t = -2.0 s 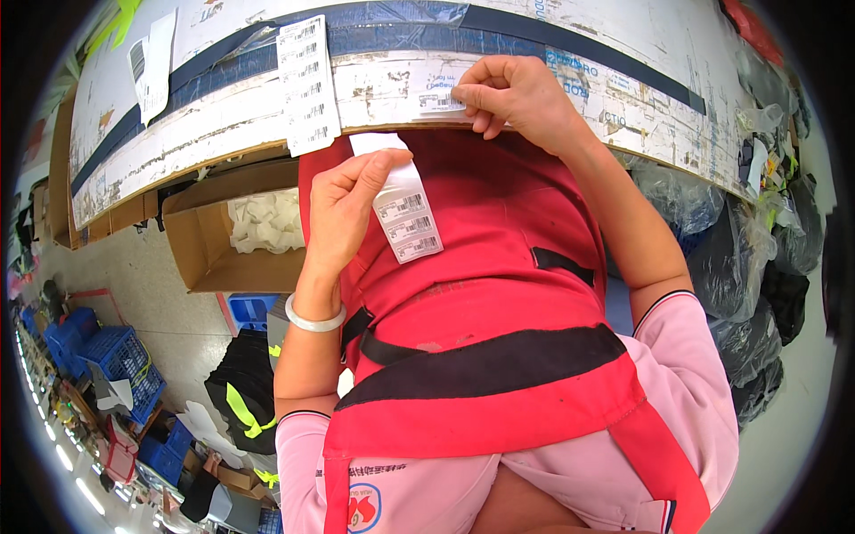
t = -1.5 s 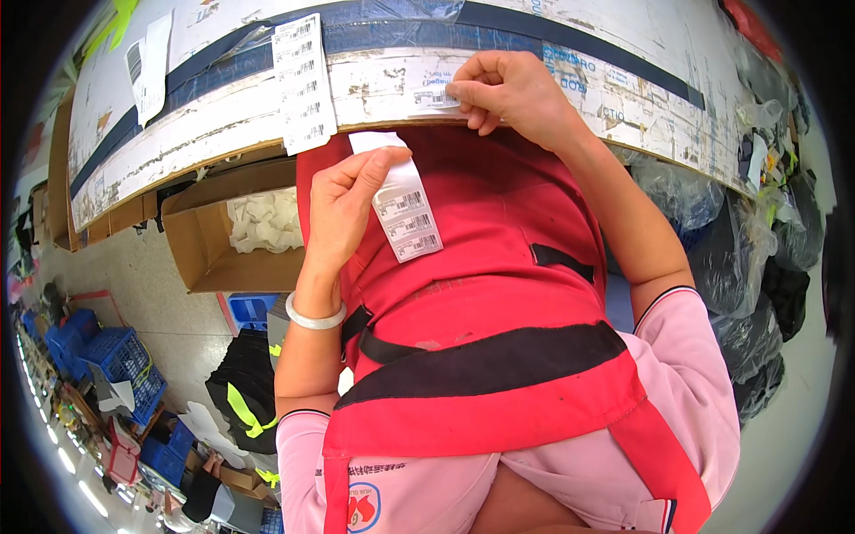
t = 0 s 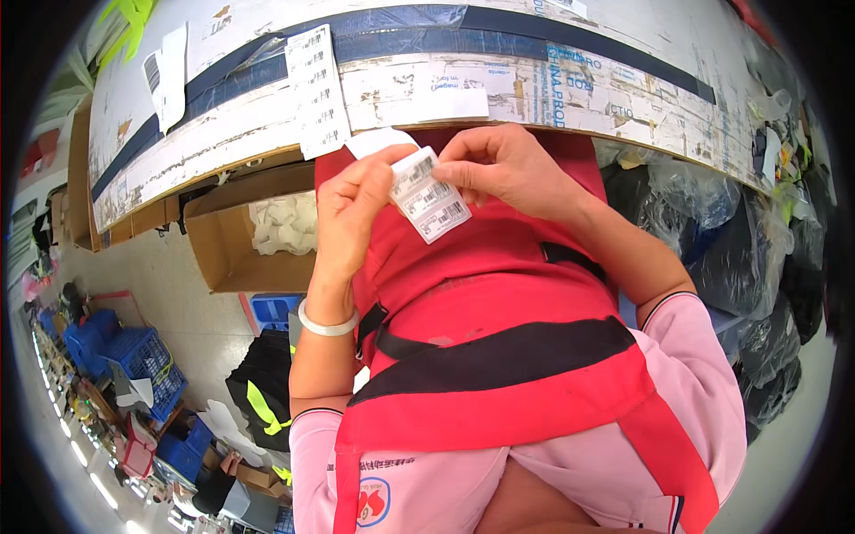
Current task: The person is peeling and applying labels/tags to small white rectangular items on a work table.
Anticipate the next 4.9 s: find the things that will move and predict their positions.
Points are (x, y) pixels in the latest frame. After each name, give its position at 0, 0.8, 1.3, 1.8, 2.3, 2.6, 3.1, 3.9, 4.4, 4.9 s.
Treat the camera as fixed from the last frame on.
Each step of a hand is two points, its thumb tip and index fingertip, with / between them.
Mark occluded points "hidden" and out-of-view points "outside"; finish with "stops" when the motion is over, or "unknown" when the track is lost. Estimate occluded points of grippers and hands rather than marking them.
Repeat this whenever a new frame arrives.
barcode label backing strip: (412, 180) (402, 205) (406, 205) (409, 205) (410, 204) (413, 206) (405, 196) (399, 185) (406, 202) (409, 203)
small barcode sticker: (414, 174) (450, 100) (443, 103) (442, 105) (444, 105) outside hidden hidden hidden hidden
small barcode sticker: (427, 199) (415, 236) (418, 234) (422, 233) (424, 232) (428, 236) (425, 214) (432, 147) (444, 104) (441, 105)
small barcode sticker: (440, 222) (422, 253) (424, 251) (426, 251) (428, 252) (437, 255) (439, 237) (435, 243) stops
white rectangular tag: (450, 104) (450, 104) (450, 104) (450, 104) (451, 105) (559, 2) hidden hidden hidden hidden
left hand: (391, 167)/(401, 150) (378, 166)/(408, 181) (389, 169)/(412, 179) (393, 172)/(414, 179) (392, 167)/(415, 173) (412, 203)/(419, 180) (400, 198)/(407, 178) (370, 187)/(420, 205) (393, 181)/(417, 189) (398, 182)/(419, 191)
right hand: (441, 174)/(444, 182) (472, 90)/(473, 98) (461, 91)/(463, 96) (458, 93)/(462, 98) (464, 90)/(468, 97) (568, 4)/(573, 6) (458, 200)/(461, 194) (458, 138)/(459, 143) (458, 89)/(465, 98) (456, 91)/(463, 99)

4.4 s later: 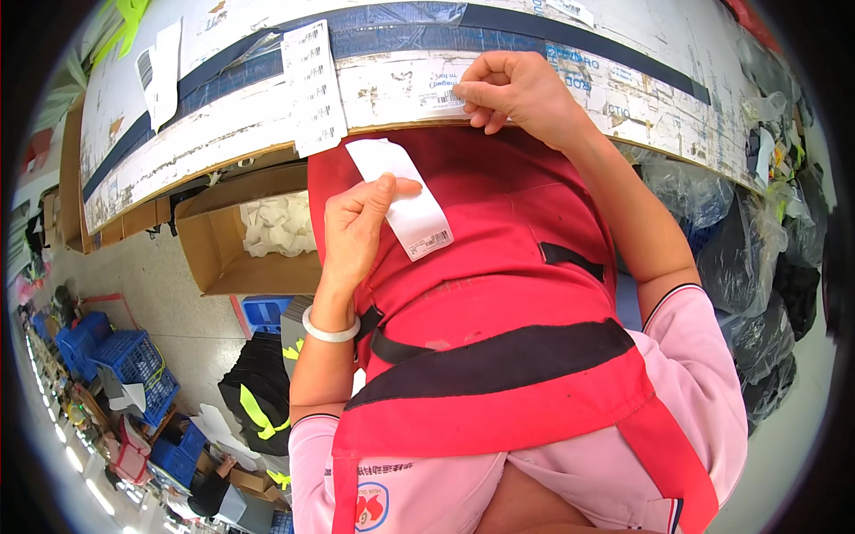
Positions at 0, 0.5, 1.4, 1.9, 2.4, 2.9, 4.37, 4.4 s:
small barcode sticker: (444, 101) (441, 102) (557, 5) hidden hidden hidden hidden hidden
small barcode sticker: (430, 246) (432, 246) (438, 244) (442, 217) (416, 203) (445, 99) stops
white rectangular tag: (445, 104) (445, 104) (559, 8) hidden hidden hidden hidden hidden
left hand: (391, 178)/(414, 187) (396, 180)/(417, 189) (398, 193)/(414, 186) (414, 197)/(424, 184) (425, 210)/(431, 199) (397, 186)/(428, 197) (405, 188)/(428, 199) (405, 187)/(428, 198)
right hand: (458, 86)/(464, 95) (456, 88)/(463, 97) (569, 10)/(579, 13) (467, 218)/(473, 217) (445, 186)/(445, 182) (464, 86)/(465, 93) (453, 89)/(459, 97) (453, 88)/(459, 96)

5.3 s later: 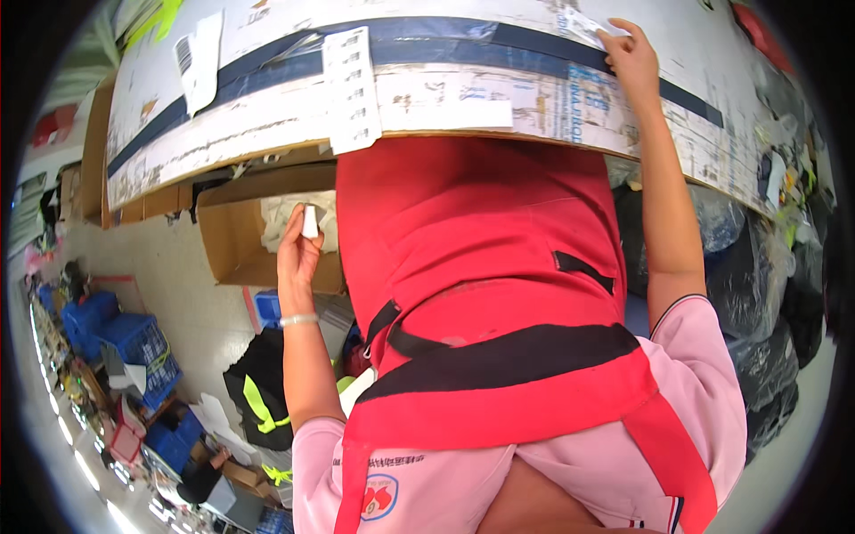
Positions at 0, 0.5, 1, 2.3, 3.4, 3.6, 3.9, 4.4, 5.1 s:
barcode label backing strip: (351, 89) (351, 89) (329, 123) (411, 222) (427, 208) stops
small barcode sticker: hidden hidden hidden (409, 176) (478, 101) (472, 103) (470, 107) (467, 113) (465, 114)
left hand: (296, 219)/(301, 204) (319, 152)/(331, 164) (333, 178)/(353, 182) (427, 183)/(429, 180) (415, 171)/(423, 168) (421, 171)/(429, 171) stops
right hand: (598, 34)/(607, 23) (556, 43)/(552, 39) (421, 181)/(419, 174) (446, 174)/(438, 176) (502, 95)/(500, 101) (495, 96)/(492, 99) (488, 99)/(491, 104) (480, 102)/(486, 107) (475, 107)/(485, 111)

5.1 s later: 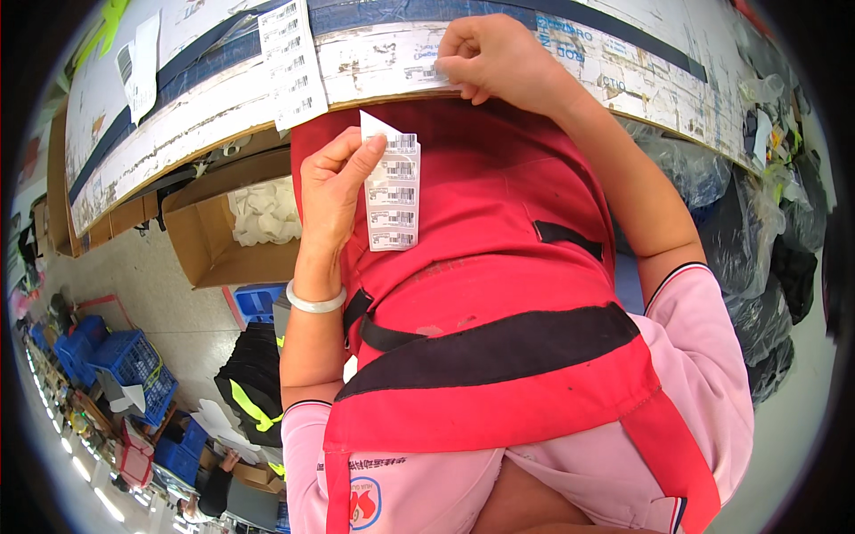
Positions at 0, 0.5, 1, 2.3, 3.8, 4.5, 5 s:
small barcode sticker: (425, 75) outside hidden hidden hidden hidden hidden
small barcode sticker: (398, 143) (388, 149) (387, 141) (389, 137) (438, 73) (428, 73) (425, 74)
white rectangular tag: (430, 76) outside hidden hidden hidden hidden hidden
left hand: (380, 141)/(391, 141) (372, 149)/(380, 147) (370, 141)/(379, 141) (369, 137)/(381, 137) (362, 118)/(380, 123) (366, 111)/(386, 121) (369, 112)/(389, 123)
right hand: (435, 66)/(447, 70) outside (473, 8)/(458, 4) (420, 88)/(394, 49) (462, 60)/(460, 65) (445, 58)/(448, 65) (436, 61)/(445, 68)

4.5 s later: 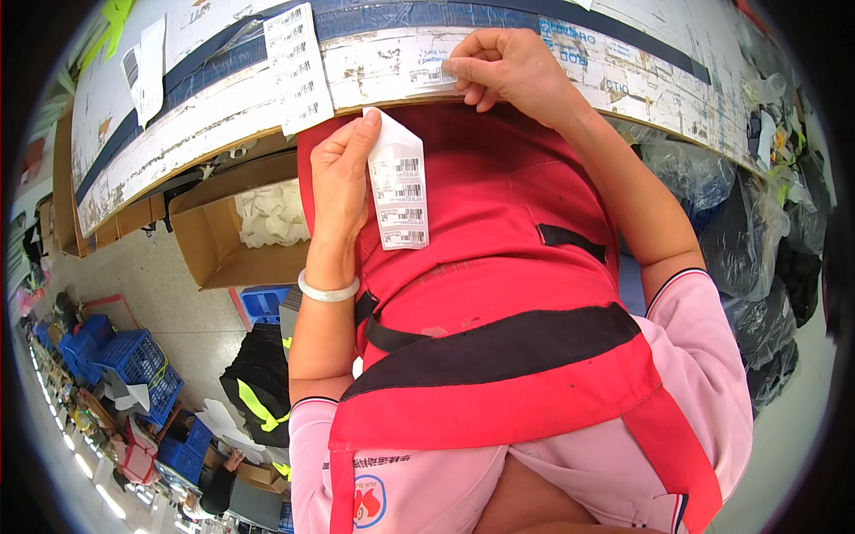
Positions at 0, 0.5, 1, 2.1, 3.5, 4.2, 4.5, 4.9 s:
small barcode sticker: (432, 77) (429, 79) outside hidden hidden hidden hidden hidden
small barcode sticker: (397, 167) (397, 167) (390, 172) (399, 162) (430, 77) (430, 79) (436, 76) outside
small barcode sticker: (402, 216) (402, 216) (399, 221) (418, 203) (417, 209) stops
white rectangular tag: (437, 80) (435, 81) outside hidden hidden hidden hidden hidden
white rectangular tag: hidden hidden (437, 77) (437, 77) (437, 77) (435, 81) (441, 78) outside
left hand: (371, 116)/(391, 125) (374, 117)/(394, 128) (356, 120)/(381, 123) (417, 176)/(413, 157) (381, 132)/(408, 137) (382, 133)/(408, 138) (377, 129)/(407, 135) (376, 152)/(399, 134)
right hand: (448, 63)/(452, 70) (440, 66)/(449, 73) outside (426, 144)/(423, 144) (440, 63)/(449, 69) (437, 64)/(446, 71) (446, 62)/(455, 68) outside

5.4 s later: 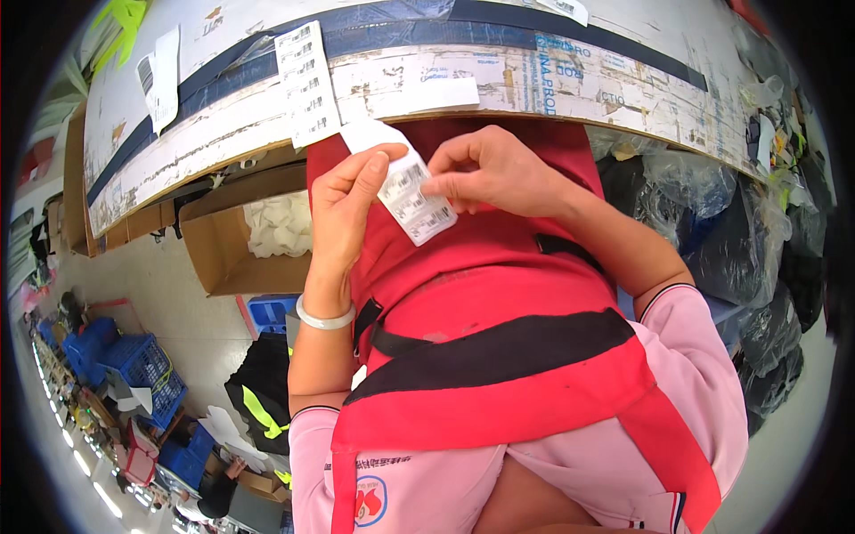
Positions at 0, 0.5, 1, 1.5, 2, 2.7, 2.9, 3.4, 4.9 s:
barcode label backing strip: (399, 182) (410, 185) (405, 190) (408, 193) (411, 193) (411, 194) (407, 185) (409, 181) (402, 168)
small barcode sticker: (403, 182) (414, 182) (435, 91) (435, 94) (433, 95) (434, 97) (426, 120) (425, 148) hidden
small barcode sticker: (415, 204) (423, 201) (417, 217) (420, 217) (424, 217) (424, 216) (421, 206) (419, 215) (431, 136)
white rectangular tag: (441, 93) (441, 93) (441, 93) (441, 93) (441, 93) (437, 99) (428, 123) (437, 148) hidden
left hand: (387, 165)/(397, 150) (401, 180)/(413, 170) (377, 154)/(411, 163) (382, 156)/(411, 165) (385, 158)/(413, 167) (388, 157)/(413, 165) (389, 152)/(407, 151) (407, 161)/(412, 164) (403, 181)/(424, 182)
right hand: (432, 193)/(436, 194) (433, 160)/(432, 158) (454, 79)/(456, 85) (452, 80)/(456, 87) (451, 80)/(456, 87) (448, 83)/(458, 89) (448, 108)/(451, 113) (457, 137)/(451, 132) (455, 126)/(455, 128)

